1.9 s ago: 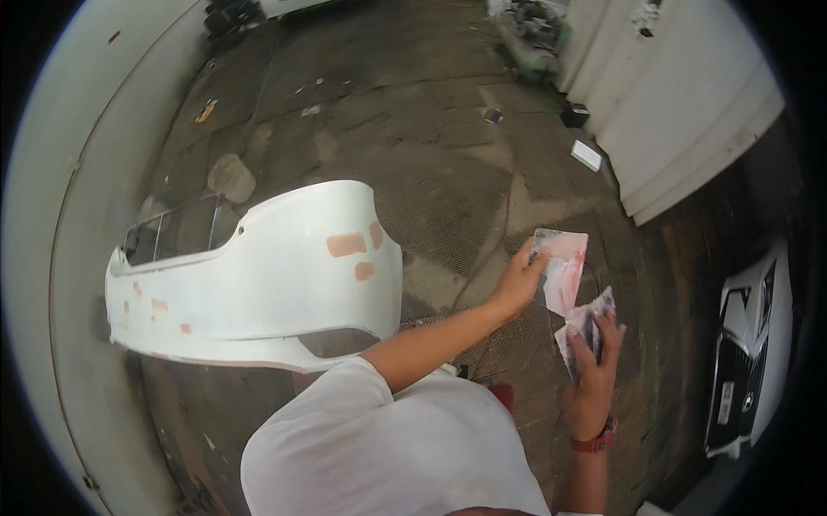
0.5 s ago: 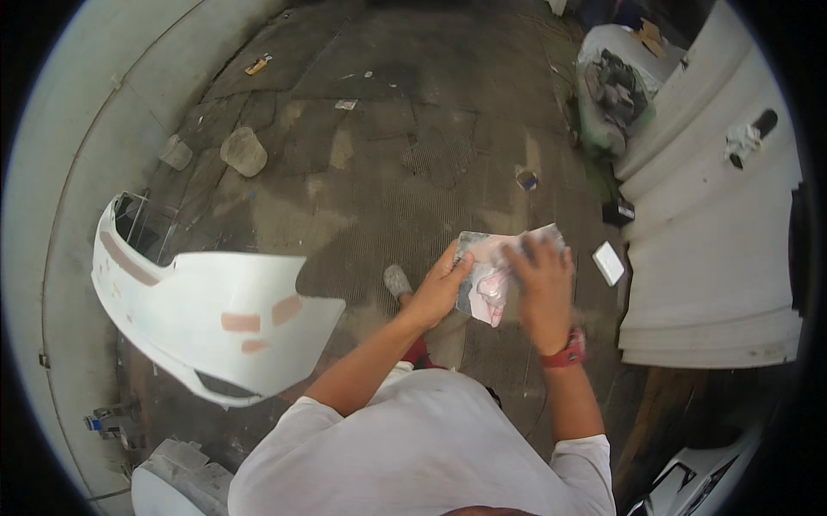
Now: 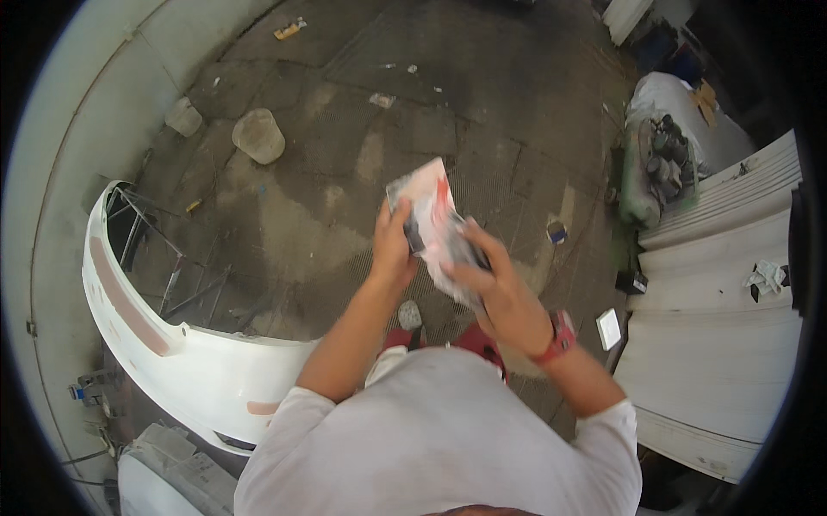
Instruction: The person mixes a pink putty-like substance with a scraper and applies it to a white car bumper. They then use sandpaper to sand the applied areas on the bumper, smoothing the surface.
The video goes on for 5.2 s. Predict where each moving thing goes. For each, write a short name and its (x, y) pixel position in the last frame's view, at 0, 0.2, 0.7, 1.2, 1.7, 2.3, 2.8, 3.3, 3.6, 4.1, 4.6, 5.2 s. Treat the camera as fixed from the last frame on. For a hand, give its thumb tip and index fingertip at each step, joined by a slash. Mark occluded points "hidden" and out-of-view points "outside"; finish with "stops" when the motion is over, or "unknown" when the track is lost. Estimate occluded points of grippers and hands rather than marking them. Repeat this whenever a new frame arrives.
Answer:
metal scraper with pink putty: (423, 204) (412, 171) (383, 71) (356, 17) outside outside outside outside outside outside outside outside
gray metal scraper: (456, 262) (466, 161) (414, 52) (385, 5) outside outside outside outside outside outside outside outside
left hand: (405, 202)/(410, 191) (393, 160)/(397, 151) (368, 65)/(367, 66) (345, 12)/(345, 16) outside outside outside outside outside outside outside outside
right hand: (478, 289)/(445, 263) (474, 192)/(448, 163) (429, 66)/(406, 45) (390, 15)/(369, 10) outside outside outside outside outside outside outside outside

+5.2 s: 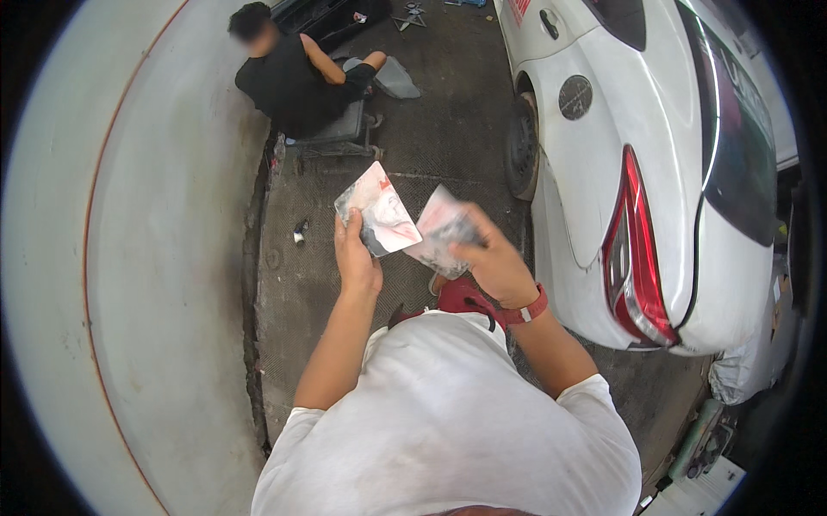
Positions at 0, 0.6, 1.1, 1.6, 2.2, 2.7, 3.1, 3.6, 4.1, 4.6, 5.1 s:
metal scraper with pink putty: (377, 212) (450, 70) (403, 3) outside outside outside outside outside outside outside outside
gray metal scraper: (443, 232) (502, 89) outside outside outside outside outside outside outside outside outside
left hand: (357, 208)/(359, 195) (434, 52)/(446, 54) outside/(392, 2) outside outside outside outside outside outside outside outside
right hand: (451, 246)/(436, 215) (508, 75)/(503, 67) (445, 8)/(423, 3) outside outside outside outside outside outside outside outside

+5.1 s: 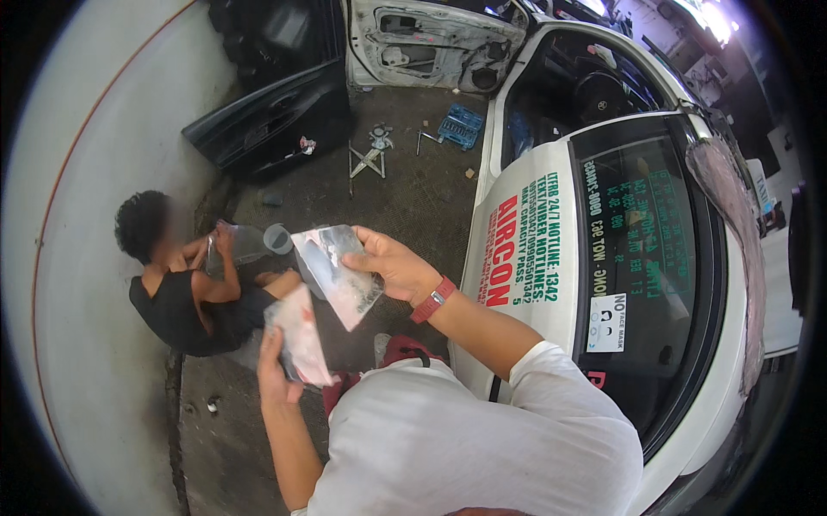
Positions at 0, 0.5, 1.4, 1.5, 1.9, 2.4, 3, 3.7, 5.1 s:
metal scraper with pink putty: (297, 337) (309, 330) (266, 311) (277, 322) (262, 316) (296, 329) (251, 328) (337, 357) (294, 289)
gray metal scraper: (339, 272) (348, 293) (299, 330) (314, 288) (313, 311) (358, 316) (319, 328) (379, 306) (335, 250)
left hand: (268, 327)/(279, 310) (280, 316)/(289, 296) (250, 320)/(252, 303) (256, 321)/(259, 303) (241, 324)/(242, 309) (271, 326)/(280, 302) (236, 333)/(234, 319) (309, 346)/(315, 329) (276, 276)/(291, 271)
right hand: (342, 267)/(328, 250) (349, 281)/(337, 266) (329, 333)/(292, 334) (339, 304)/(304, 296) (322, 315)/(304, 290) (357, 298)/(345, 275) (346, 348)/(305, 356) (383, 314)/(378, 283) (339, 248)/(336, 238)

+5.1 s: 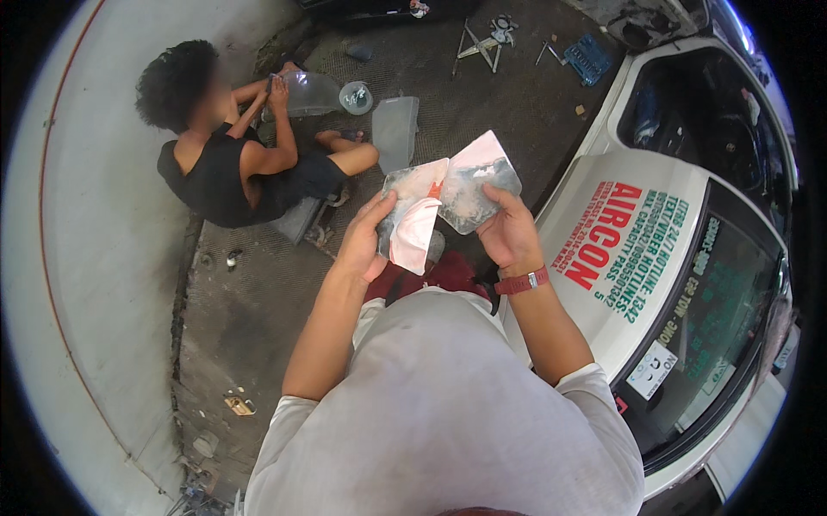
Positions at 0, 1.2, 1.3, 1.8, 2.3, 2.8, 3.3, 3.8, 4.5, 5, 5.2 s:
metal scraper with pink putty: (411, 214) (420, 73) (458, 69) (382, 90) (446, 150) (453, 167) (448, 162) (448, 163) (456, 153) stops
gray metal scraper: (478, 182) (498, 18) (484, 10) (501, 88) (490, 67) (520, 77) (515, 83) (509, 73) stops
left hand: (391, 193)/(410, 186) (379, 68)/(380, 59) (424, 56)/(415, 53) (369, 101)/(359, 89) (421, 154)/(413, 135) (431, 173)/(433, 159) (427, 163)/(426, 150) (428, 166)/(424, 152) (437, 153)/(436, 142) stops
right hand: (489, 186)/(481, 165) (530, 43)/(488, 9) (513, 38)/(461, 16) (533, 93)/(502, 106) (511, 84)/(476, 49) (536, 90)/(511, 55) (532, 94)/(506, 59) (525, 84)/(500, 51) (533, 84)/(510, 56) stops

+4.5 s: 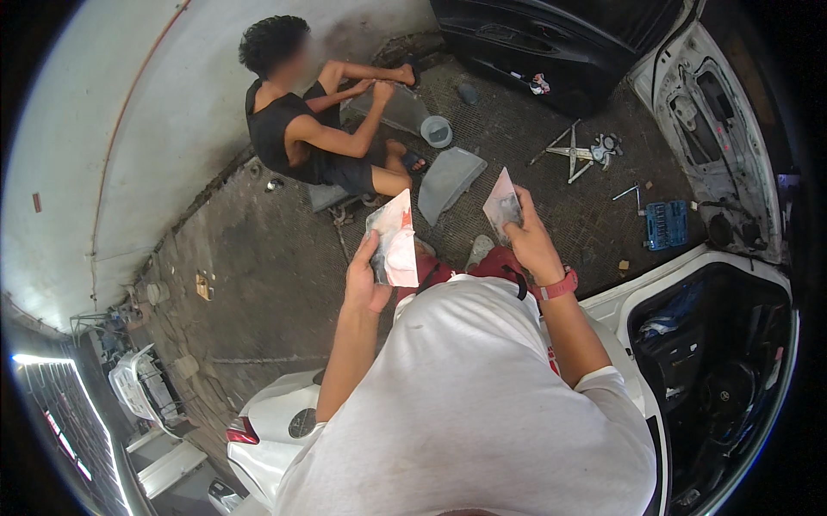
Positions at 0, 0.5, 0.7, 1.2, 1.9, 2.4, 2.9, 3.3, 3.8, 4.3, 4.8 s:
metal scraper with pink putty: (393, 240) (395, 240) (397, 238) (405, 236) (412, 251) (396, 216) (366, 187) (391, 227) (265, 253) (202, 344) (196, 361)
gray metal scraper: (503, 206) (501, 204) (500, 205) (506, 203) (463, 209) (441, 181) (395, 240) (432, 163) (293, 270) (198, 336) (183, 350)
left hand: (373, 232)/(388, 222) (374, 232)/(388, 221) (375, 232)/(389, 221) (381, 227)/(396, 212) (385, 227)/(401, 208) (369, 209)/(376, 190) (349, 199)/(359, 180) (362, 212)/(382, 196) (249, 268)/(253, 250) (200, 353)/(204, 343) (194, 371)/(195, 366)
right hand: (509, 223)/(509, 187) (508, 223)/(508, 189) (507, 222)/(508, 187) (514, 220)/(514, 186) (468, 194)/(461, 172) (448, 222)/(406, 202) (425, 265)/(381, 254) (440, 171)/(428, 148) (319, 274)/(273, 264) (208, 333)/(202, 347) (192, 343)/(184, 357)

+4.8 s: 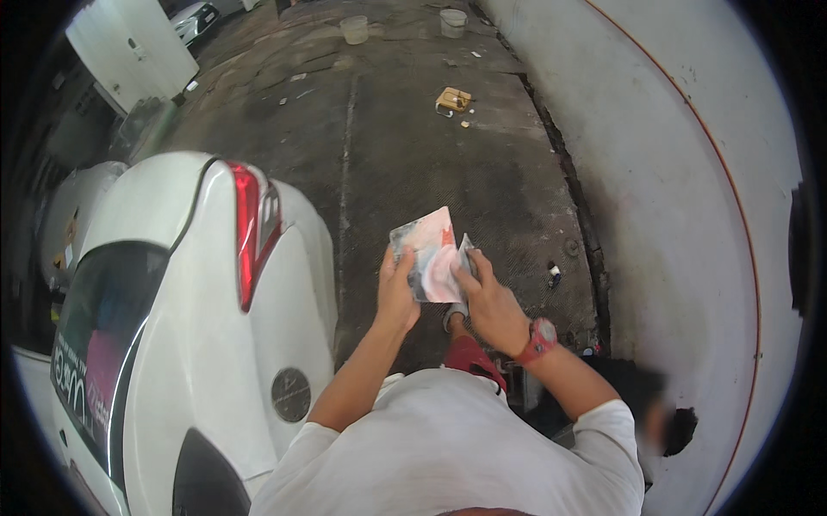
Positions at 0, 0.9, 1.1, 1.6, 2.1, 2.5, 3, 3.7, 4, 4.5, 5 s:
metal scraper with pink putty: (426, 255) (412, 79) (379, 45) (356, 24) outside outside outside outside outside stops
gray metal scraper: (467, 262) (443, 59) (414, 36) (388, 16) outside outside outside outside outside outside outside
left hand: (407, 246)/(413, 235) (398, 66)/(409, 69) (367, 40)/(375, 44) (348, 21)/(348, 25) outside outside outside outside outside outside outside
right hand: (477, 300)/(454, 267) (441, 54)/(438, 52) (417, 38)/(416, 33) (391, 25)/(375, 19) outside outside outside outside outside outside outside

